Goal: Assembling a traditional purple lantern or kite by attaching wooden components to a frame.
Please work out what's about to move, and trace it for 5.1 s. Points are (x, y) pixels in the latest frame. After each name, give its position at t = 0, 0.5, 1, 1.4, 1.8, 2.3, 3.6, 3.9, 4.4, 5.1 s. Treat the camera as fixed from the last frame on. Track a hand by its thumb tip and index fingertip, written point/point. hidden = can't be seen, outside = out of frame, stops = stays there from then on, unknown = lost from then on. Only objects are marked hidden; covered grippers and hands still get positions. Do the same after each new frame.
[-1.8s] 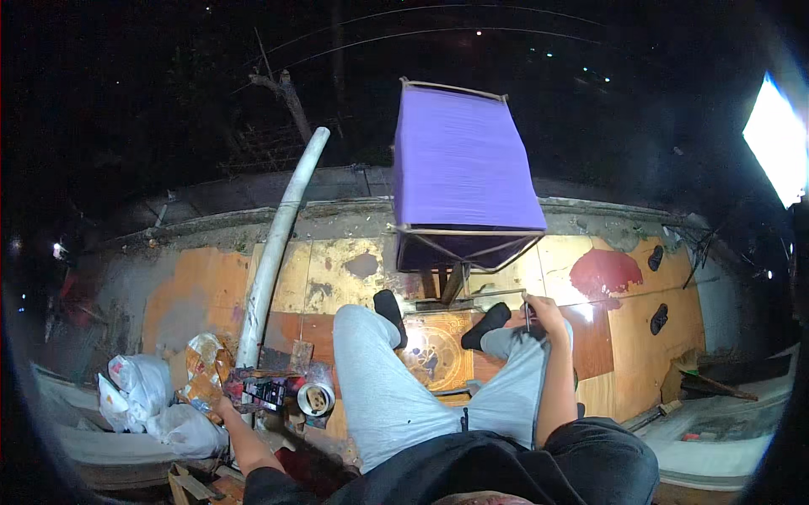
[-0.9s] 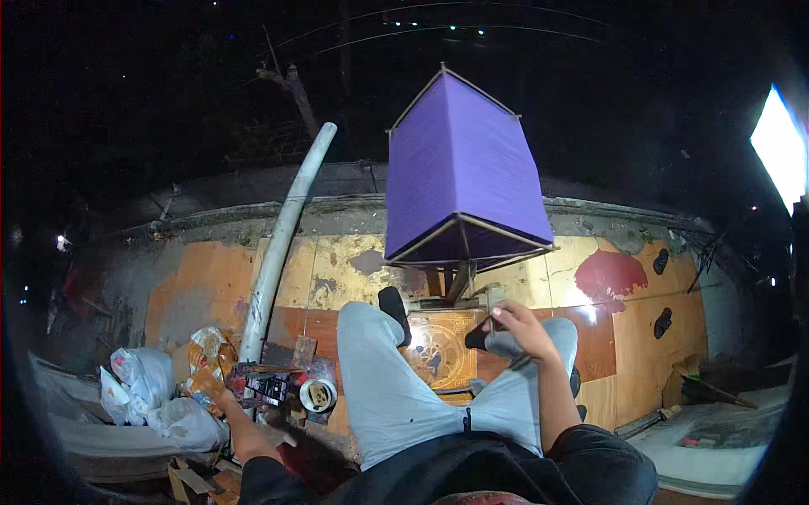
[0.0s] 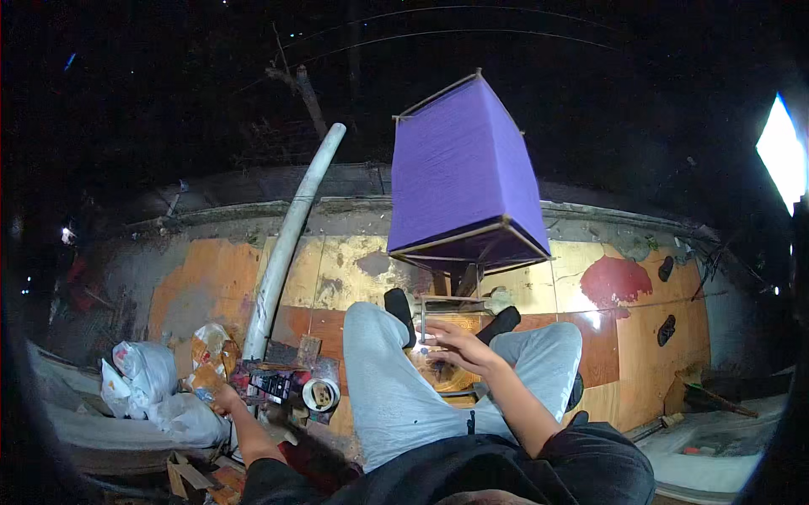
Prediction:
right hand: (441, 336)/(430, 325) (529, 306)/(530, 310) (428, 340)/(423, 333) (520, 305)/(503, 312) (478, 326)/(484, 320) (458, 323)/(447, 320) (517, 296)/(512, 299) (502, 310)/(513, 310) (423, 337)/(420, 333) (479, 324)/(482, 321)

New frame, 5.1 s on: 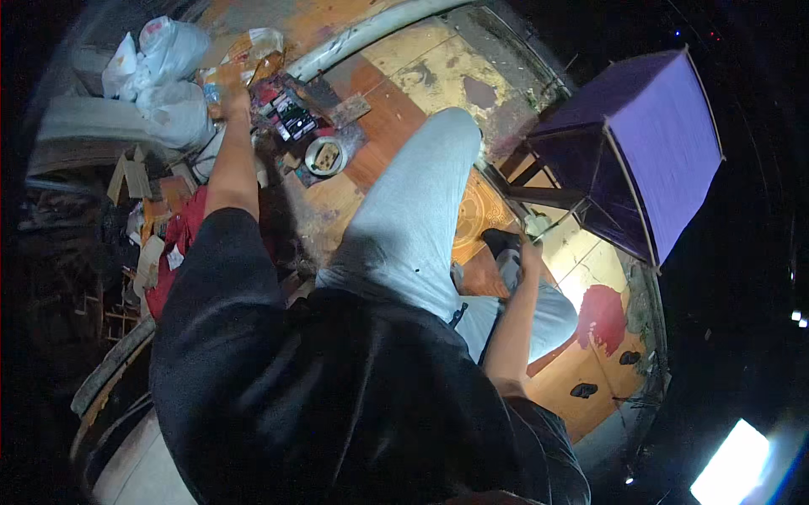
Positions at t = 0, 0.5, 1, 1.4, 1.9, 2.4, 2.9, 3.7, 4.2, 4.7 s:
purple thread-wound wooden reel frame with crank: (636, 151) (632, 156) (634, 144) (631, 155) (640, 154) (639, 134) (680, 178) (647, 141) (679, 153) (642, 143)
left hand: (237, 82)/(231, 87) (243, 88)/(236, 89) (243, 86)/(236, 82) (234, 83)/(235, 86) (274, 74)/(233, 71) (489, 217)/(492, 183) (563, 270)/(562, 275) (502, 205)/(484, 192) (585, 277)/(576, 284) (521, 249)/(518, 251)
right hand: (523, 232)/(525, 232) (538, 235)/(529, 219) (553, 251)/(548, 252) (484, 207)/(486, 194) (582, 294)/(571, 292) (483, 209)/(504, 206) (527, 311)/(540, 292) (546, 336)/(555, 319) (552, 330)/(561, 316) (558, 337)/(563, 321)

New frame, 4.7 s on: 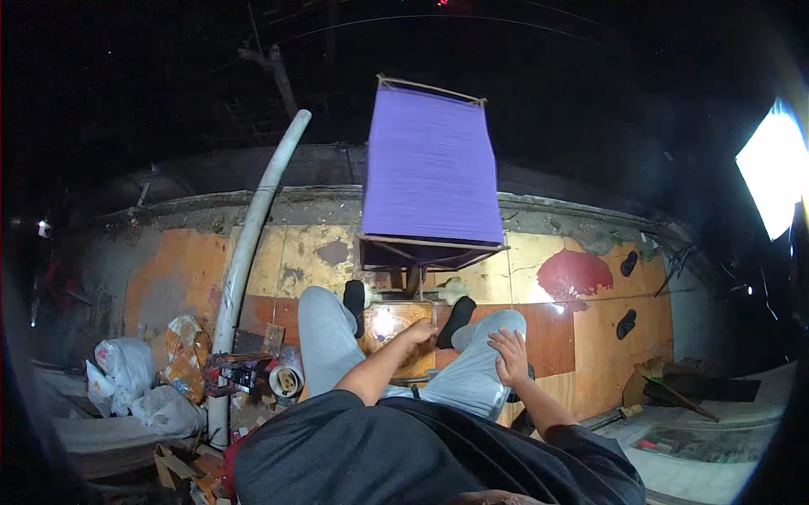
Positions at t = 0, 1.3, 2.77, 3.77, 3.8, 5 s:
purple thread-wound wooden reel frame with crank: (431, 173) (421, 176) (420, 174) (416, 175) (424, 177) (417, 192)
left hand: (437, 328)/(438, 330) (407, 321)/(404, 330) (373, 323)/(360, 329) (389, 325)/(380, 323) (381, 326)/(372, 324) (410, 321)/(405, 320)
right hand: (500, 358)/(493, 345) (498, 358)/(492, 343) (496, 357)/(489, 342) (497, 356)/(490, 342) (496, 356)/(490, 342) (475, 122)/(475, 116)

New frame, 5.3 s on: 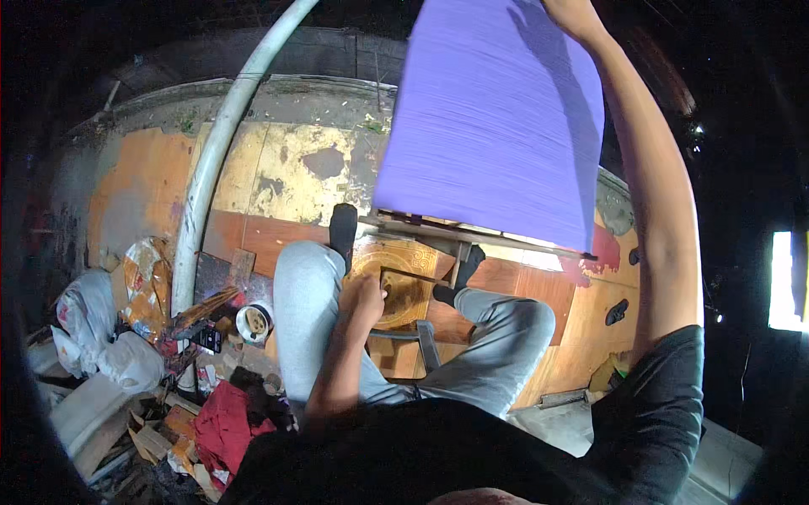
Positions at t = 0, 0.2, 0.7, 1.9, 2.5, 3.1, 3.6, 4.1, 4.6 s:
purple thread-wound wooden reel frame with crank: (496, 126) (483, 123) (477, 120) (458, 114) (472, 110) (501, 124) (484, 99) (504, 138) (491, 110)
left hand: (382, 291)/(374, 289) (380, 298)/(370, 294) (382, 299)/(372, 297) (383, 299)/(375, 291) (384, 309)/(364, 311) (521, 324)/(518, 323) (435, 295)/(432, 293) (412, 324)/(400, 328) (496, 318)/(498, 312)
right hand: outside outside outside outside (505, 354)/(505, 346) (533, 320)/(551, 315) (539, 323)/(551, 313) (536, 322)/(545, 312) (534, 320)/(543, 309)

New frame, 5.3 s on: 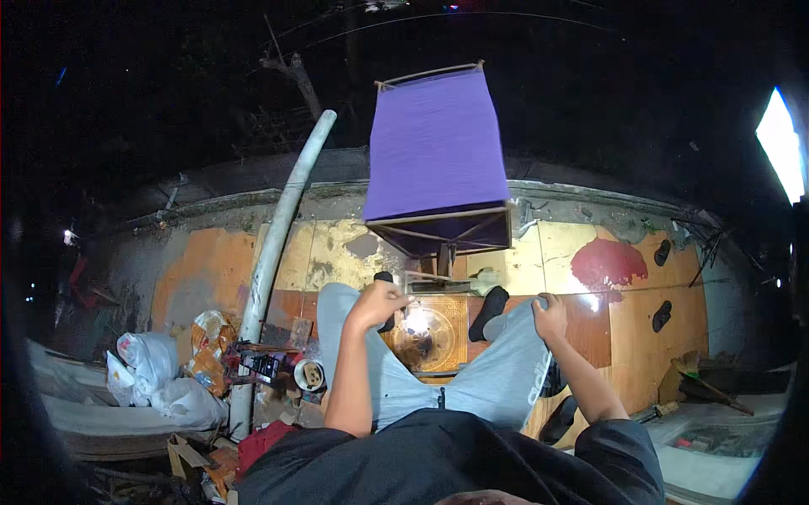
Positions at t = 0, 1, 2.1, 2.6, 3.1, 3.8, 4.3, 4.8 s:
purple thread-wound wooden reel frame with crank: (437, 157) (454, 156) (437, 157) (438, 154) (450, 157) (432, 155) (445, 154) (445, 151)
left hand: (415, 299)/(401, 307) (405, 306)/(391, 307) (420, 311)/(409, 314) (485, 295)/(482, 300) (461, 318)/(456, 323) (500, 300)/(497, 309) (434, 314)/(440, 317) (450, 301)/(447, 304)
right hand: (537, 303)/(543, 297) (539, 303)/(544, 298) (539, 304)/(544, 298) (541, 305)/(547, 297) (541, 305)/(547, 299) (520, 303)/(513, 301) (430, 305)/(430, 309) (457, 301)/(449, 299)

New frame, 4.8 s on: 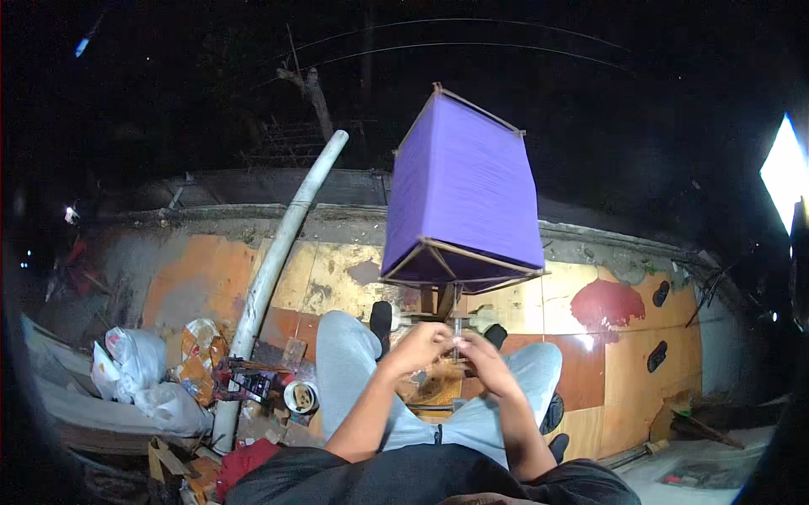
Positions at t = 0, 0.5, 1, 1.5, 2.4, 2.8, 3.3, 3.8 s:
left hand: (455, 341)/(451, 344) (468, 346)/(471, 351) (421, 337)/(413, 340) (495, 346)/(499, 348) (511, 344)/(515, 344) (443, 347)/(442, 345) (450, 349)/(453, 339) (485, 345)/(481, 345)
right hand: (463, 342)/(454, 339) (460, 341)/(469, 344) (412, 349)/(422, 330) (482, 338)/(485, 339) (501, 334)/(498, 336) (433, 339)/(430, 342) (447, 342)/(440, 339) (473, 340)/(469, 344)

